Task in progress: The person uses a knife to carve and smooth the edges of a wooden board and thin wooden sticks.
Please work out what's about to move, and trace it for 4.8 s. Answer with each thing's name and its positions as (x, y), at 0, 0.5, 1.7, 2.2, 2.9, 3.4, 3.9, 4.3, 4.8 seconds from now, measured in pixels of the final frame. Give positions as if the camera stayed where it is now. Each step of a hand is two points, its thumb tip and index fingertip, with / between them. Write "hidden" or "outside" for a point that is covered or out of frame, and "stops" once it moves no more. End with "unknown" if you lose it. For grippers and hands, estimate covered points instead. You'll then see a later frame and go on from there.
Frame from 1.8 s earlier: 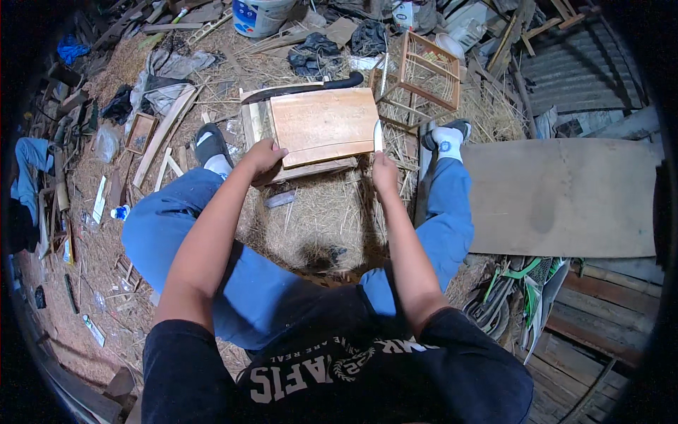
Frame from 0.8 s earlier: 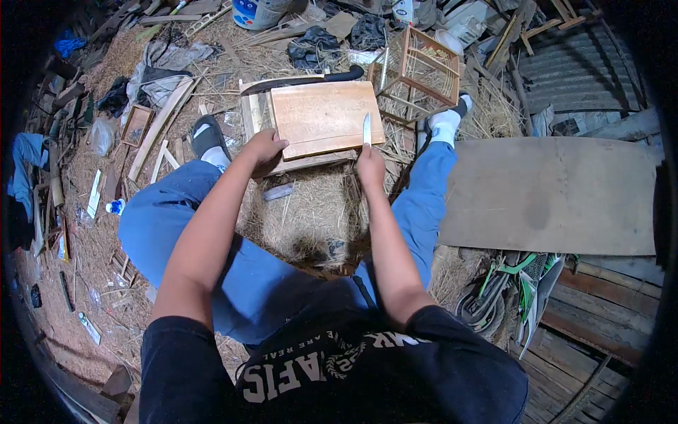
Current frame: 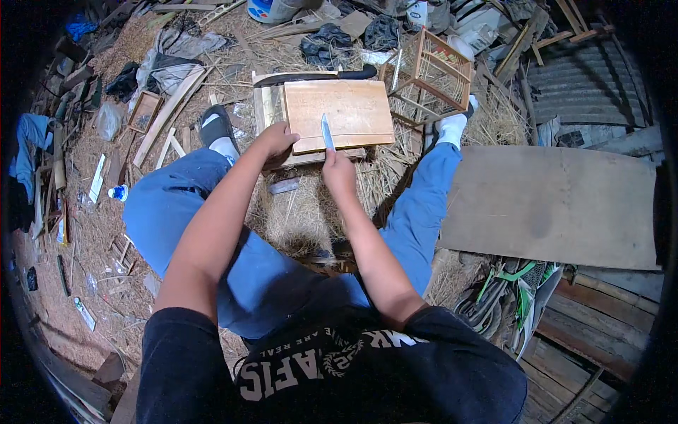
knife with black handle: (328, 141) (355, 135) (376, 135) (377, 137) (340, 142) (340, 140) (341, 140) (314, 154) (411, 152)
left hand: (301, 137)/(291, 132) (302, 134)/(289, 134) (301, 144)/(287, 148) (302, 144)/(286, 147) (299, 144)/(284, 148) (300, 143)/(285, 147) (302, 143)/(286, 149) (301, 144)/(285, 151) (299, 140)/(284, 136)
right hand: (339, 149)/(337, 157) (353, 143)/(349, 156) (377, 142)/(373, 154) (372, 143)/(368, 156) (345, 149)/(343, 162) (346, 147)/(344, 161) (342, 149)/(342, 160) (322, 161)/(321, 170) (409, 158)/(404, 168)

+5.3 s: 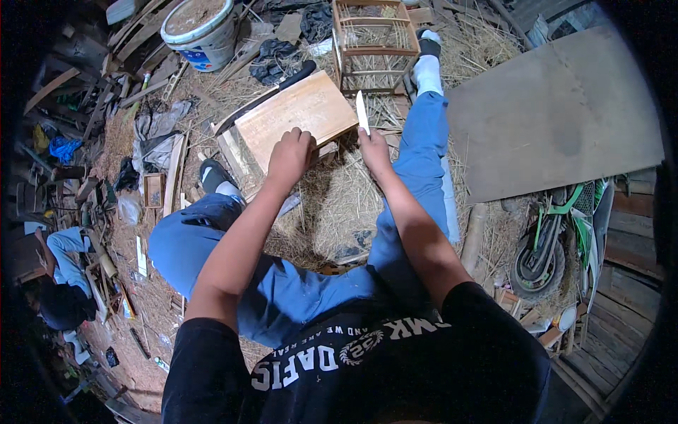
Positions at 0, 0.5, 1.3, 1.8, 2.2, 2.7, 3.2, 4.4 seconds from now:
knife with black handle: (363, 121) (378, 126) (424, 61) outside outside outside outside (323, 39)
thin wooden stick: hidden hidden (321, 37) (326, 42) (291, 41) (298, 47) (304, 45) (316, 47)
left hand: (310, 147)/(307, 141) (316, 142)/(314, 136) (309, 56)/(318, 64) (304, 82)/(311, 85) (279, 92)/(284, 90) (279, 94)/(287, 94) (288, 87)/(301, 82) (285, 82)/(304, 86)
right hand: (361, 128)/(361, 141) (371, 131)/(370, 138) (414, 79)/(404, 92) (351, 18)/(353, 20) (296, 18)/(307, 22) (305, 23)/(318, 30) (314, 24)/(323, 33) (343, 53)/(354, 73)

